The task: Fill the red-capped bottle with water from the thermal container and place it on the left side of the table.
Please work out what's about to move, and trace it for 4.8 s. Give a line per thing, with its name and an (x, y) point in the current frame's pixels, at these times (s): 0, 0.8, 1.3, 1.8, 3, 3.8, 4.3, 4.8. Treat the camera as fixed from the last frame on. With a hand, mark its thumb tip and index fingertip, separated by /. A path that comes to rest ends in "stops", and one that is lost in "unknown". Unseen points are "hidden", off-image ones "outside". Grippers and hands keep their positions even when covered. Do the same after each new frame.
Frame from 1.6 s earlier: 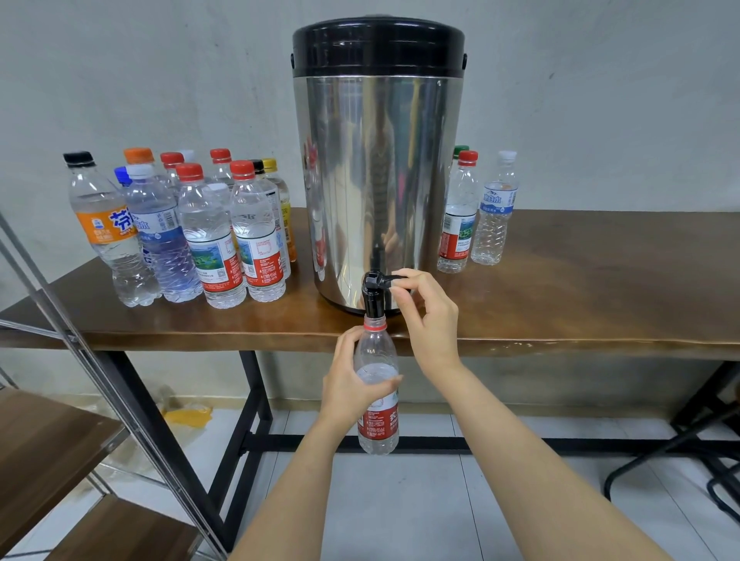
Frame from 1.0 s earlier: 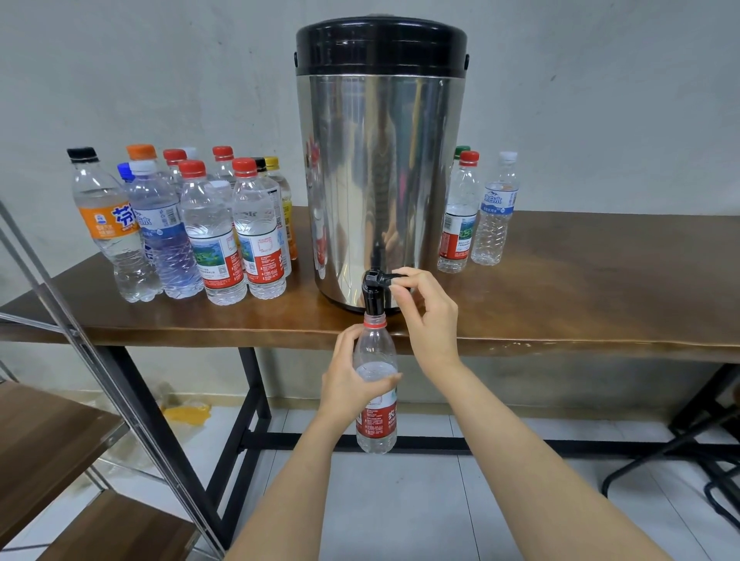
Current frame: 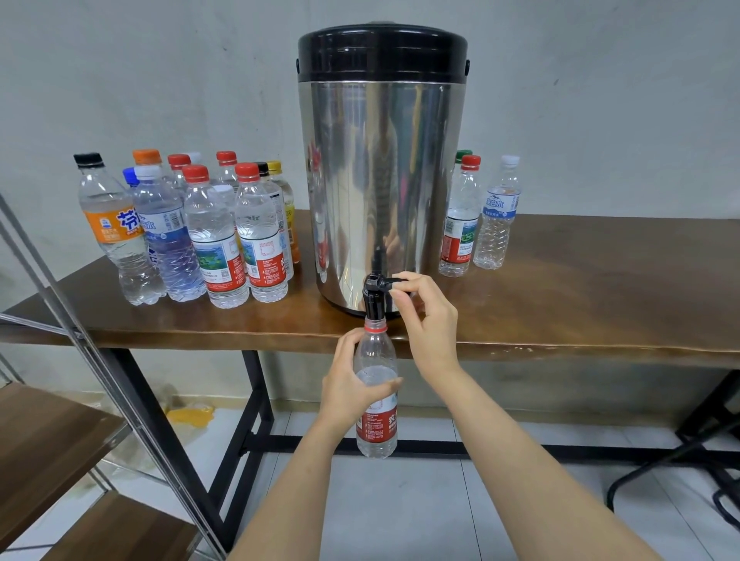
clear bottle with red label: (376, 393) (376, 393) (376, 394) (376, 394) (375, 394) (375, 392) (373, 393) (369, 418)
black dispenser tap lever: (388, 281) (388, 281) (389, 282) (388, 281) (390, 286) (372, 269) stops
left hand: (407, 380)/(375, 328) (404, 380)/(373, 330) (404, 380)/(371, 329) (404, 379)/(373, 330) (402, 381)/(376, 331) (403, 381)/(375, 332) (401, 385)/(377, 334) (400, 415)/(373, 362)
right hand: (398, 289)/(393, 288) (397, 288)/(392, 287) (397, 289)/(393, 288) (396, 290)/(393, 287) (401, 293)/(395, 285) (365, 267)/(364, 269) (421, 293)/(423, 283) (431, 329)/(425, 318)

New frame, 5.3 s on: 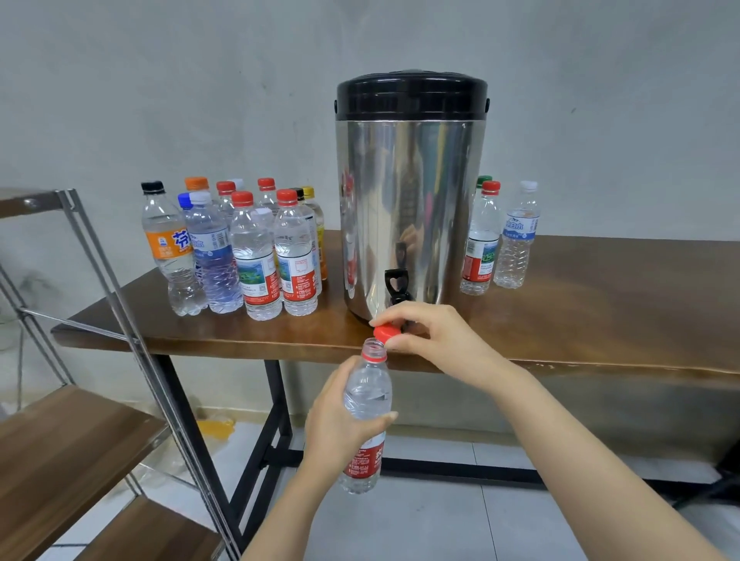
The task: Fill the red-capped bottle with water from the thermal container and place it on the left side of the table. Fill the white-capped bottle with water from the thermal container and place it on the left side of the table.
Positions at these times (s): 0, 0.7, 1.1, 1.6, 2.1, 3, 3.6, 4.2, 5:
clear bottle with red label: (367, 421) (350, 430) (350, 425) (266, 332) (207, 272) (214, 261) (214, 258) (218, 265) (218, 265)
red bottle cap: (386, 333) (363, 355) (361, 352) (244, 260) (189, 207) (199, 201) stops
left hand: (400, 418)/(369, 357) (387, 428)/(358, 363) (386, 423)/(356, 360) (297, 315)/(245, 281) (230, 252)/(174, 230) (250, 291)/(179, 274) (247, 288)/(185, 272) (323, 322)/(324, 314) (512, 305)/(510, 288)
right hand: (384, 341)/(370, 323) (369, 359)/(350, 332) (363, 359)/(347, 334) (317, 310)/(317, 293) (294, 314)/(308, 286) (256, 309)/(313, 264) (261, 306)/(312, 260) (352, 326)/(346, 319) (535, 292)/(544, 273)

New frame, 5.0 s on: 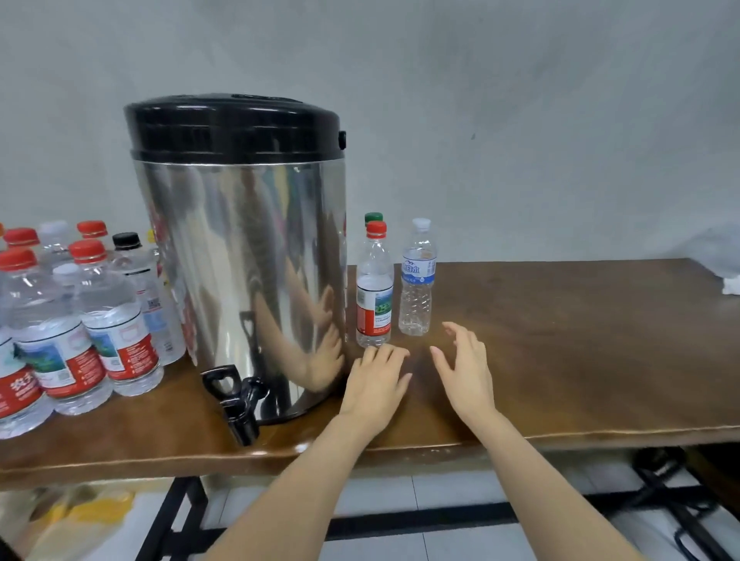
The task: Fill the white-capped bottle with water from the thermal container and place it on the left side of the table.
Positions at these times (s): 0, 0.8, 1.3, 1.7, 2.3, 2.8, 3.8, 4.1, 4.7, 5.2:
clear bottle with blue label: (417, 280) (420, 282) (426, 336) (331, 433) (256, 556) outside outside outside (241, 545) (234, 543)
white bottle cap: (421, 224) (423, 228) (433, 263) (303, 349) (224, 544) (213, 557) (316, 453) (322, 451) (331, 450) (331, 450)
left hand: (408, 367)/(408, 344) (406, 356)/(401, 345) (393, 392)/(390, 371) (374, 456)/(314, 385) (307, 551)/(270, 481) (302, 553)/(264, 500) (274, 534)/(225, 467) (278, 518)/(226, 456) (292, 500)/(244, 443) (288, 505)/(246, 450)
right hand: (434, 348)/(444, 324) (399, 325)/(425, 299) (400, 393)/(426, 356) (325, 524)/(345, 443) (237, 468)/(284, 459) (237, 491)/(272, 455) (326, 434)/(335, 413) (331, 433)/(341, 412) (333, 421)/(344, 389) (219, 375)/(207, 361)

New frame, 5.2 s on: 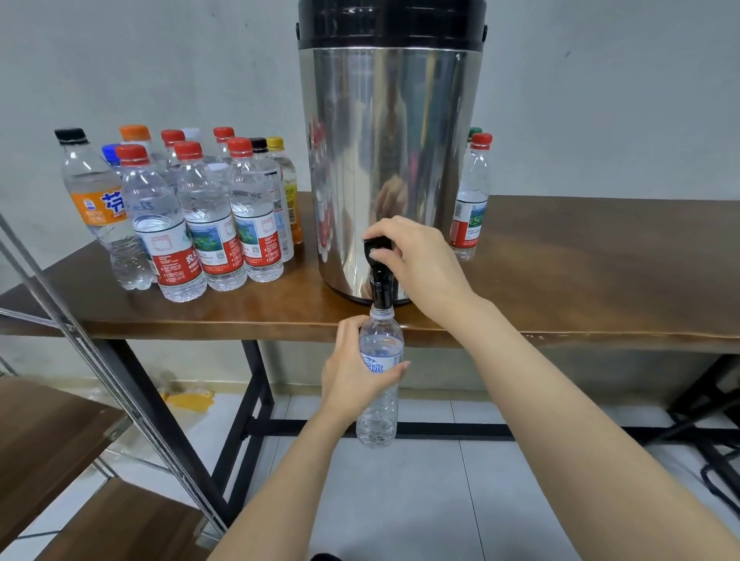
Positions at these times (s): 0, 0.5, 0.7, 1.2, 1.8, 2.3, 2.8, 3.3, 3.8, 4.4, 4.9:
black dispenser tap lever: (378, 250) (389, 290) (397, 288) (397, 271) stops
right hand: (374, 246)/(363, 235) (383, 294)/(390, 293) (367, 293)/(386, 290) (403, 280)/(400, 281) stops

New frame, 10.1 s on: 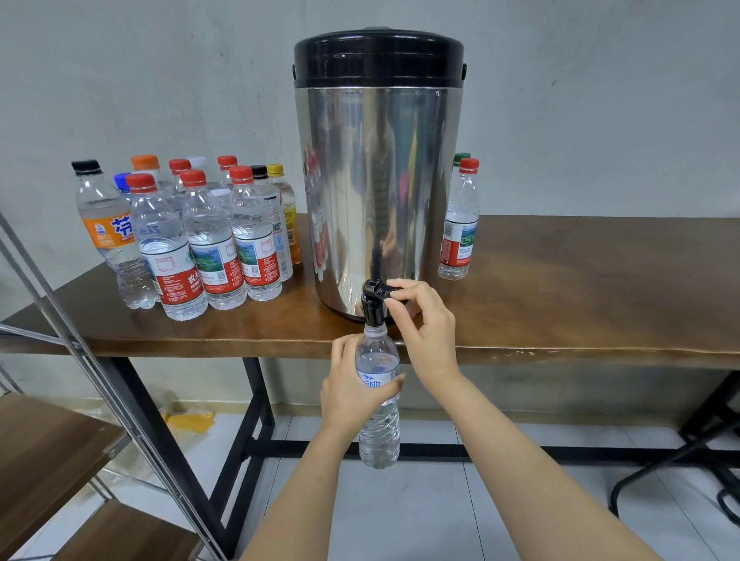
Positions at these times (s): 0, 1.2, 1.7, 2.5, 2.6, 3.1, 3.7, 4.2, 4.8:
black dispenser tap lever: (385, 290) (386, 291) (386, 292) (390, 293) (389, 292) (389, 293) (390, 294) (372, 274) (369, 271)
right hand: (391, 297)/(389, 296) (390, 298)/(389, 295) (392, 304)/(391, 298) (397, 304)/(390, 297) (396, 303)/(389, 297) (397, 301)/(388, 296) (397, 300)/(388, 299) (361, 268)/(360, 274) (441, 331)/(448, 307)

